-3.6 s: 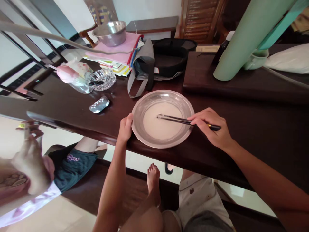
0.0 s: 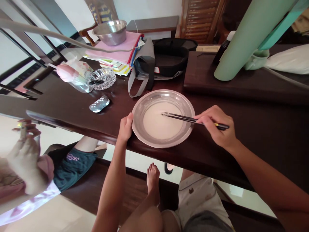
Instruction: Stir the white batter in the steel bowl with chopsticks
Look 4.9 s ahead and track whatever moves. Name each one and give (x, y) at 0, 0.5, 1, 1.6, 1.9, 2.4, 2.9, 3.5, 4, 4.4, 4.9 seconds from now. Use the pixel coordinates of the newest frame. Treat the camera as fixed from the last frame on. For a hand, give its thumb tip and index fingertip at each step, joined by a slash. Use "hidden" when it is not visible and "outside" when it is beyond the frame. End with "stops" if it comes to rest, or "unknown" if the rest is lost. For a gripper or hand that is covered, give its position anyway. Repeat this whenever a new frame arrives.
pair of black chopsticks: (196, 121) (203, 126) (195, 121) (191, 123) (189, 124) (205, 125) (194, 122) (191, 126) (204, 126) (192, 126) (206, 123)

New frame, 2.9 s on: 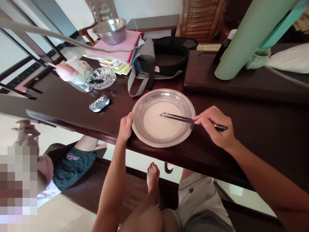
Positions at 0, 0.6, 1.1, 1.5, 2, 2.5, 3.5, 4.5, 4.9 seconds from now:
pair of black chopsticks: (195, 121) (191, 126) (205, 125) (192, 125) (207, 123) (192, 122) (193, 120) (194, 120) (201, 121)
right hand: (204, 119)/(199, 128) (202, 120)/(197, 129) (209, 116)/(202, 127) (205, 119)/(199, 128) (210, 116)/(202, 127) (204, 119)/(199, 127) (203, 119)/(197, 126) (205, 117)/(199, 125) (208, 115)/(202, 125)

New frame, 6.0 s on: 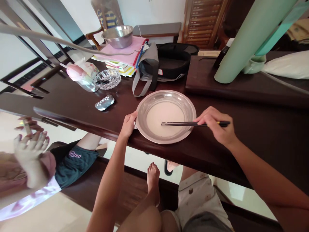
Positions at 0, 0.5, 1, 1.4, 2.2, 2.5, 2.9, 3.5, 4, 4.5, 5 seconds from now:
pair of black chopsticks: (196, 124) (201, 117) (194, 123) (191, 121) (205, 119) (204, 118) (196, 121) (202, 120) (196, 117) (197, 122) (198, 118)

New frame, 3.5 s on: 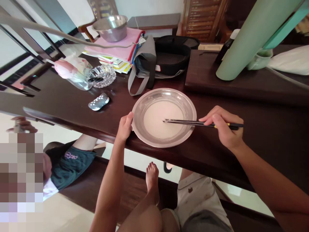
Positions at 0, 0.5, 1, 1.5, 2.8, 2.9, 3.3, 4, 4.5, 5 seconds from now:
pair of black chopsticks: (204, 123) (196, 119) (198, 125) (199, 121) (203, 120) (200, 124) (191, 123) (194, 119) (197, 126) (203, 120)

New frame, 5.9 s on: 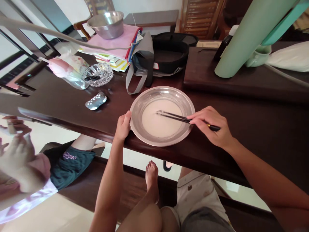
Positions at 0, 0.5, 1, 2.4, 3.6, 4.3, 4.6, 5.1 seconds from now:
pair of black chopsticks: (189, 121) (205, 122) (192, 118) (204, 122) (197, 117) (204, 121) (205, 120) (188, 123)
right hand: (200, 120)/(195, 127) (210, 115)/(201, 126) (201, 119)/(196, 126) (208, 115)/(200, 125) (204, 116)/(198, 124) (208, 115)/(200, 125) (208, 115)/(200, 125) (200, 120)/(195, 127)

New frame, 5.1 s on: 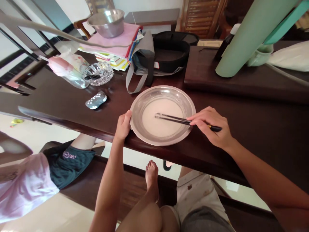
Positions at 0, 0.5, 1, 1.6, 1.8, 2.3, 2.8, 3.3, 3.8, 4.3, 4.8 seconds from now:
pair of black chopsticks: (189, 122) (205, 122) (191, 119) (188, 123) (206, 123) (192, 119) (210, 122) (194, 115) (201, 117) (202, 118) (197, 118)
right hand: (201, 119)/(196, 127) (209, 116)/(201, 126) (202, 119)/(196, 126) (201, 120)/(195, 127) (210, 116)/(201, 126) (203, 119)/(197, 126) (217, 116)/(213, 124) (206, 113)/(205, 113) (215, 107)/(206, 109) (212, 112)/(212, 105) (218, 106)/(213, 94)

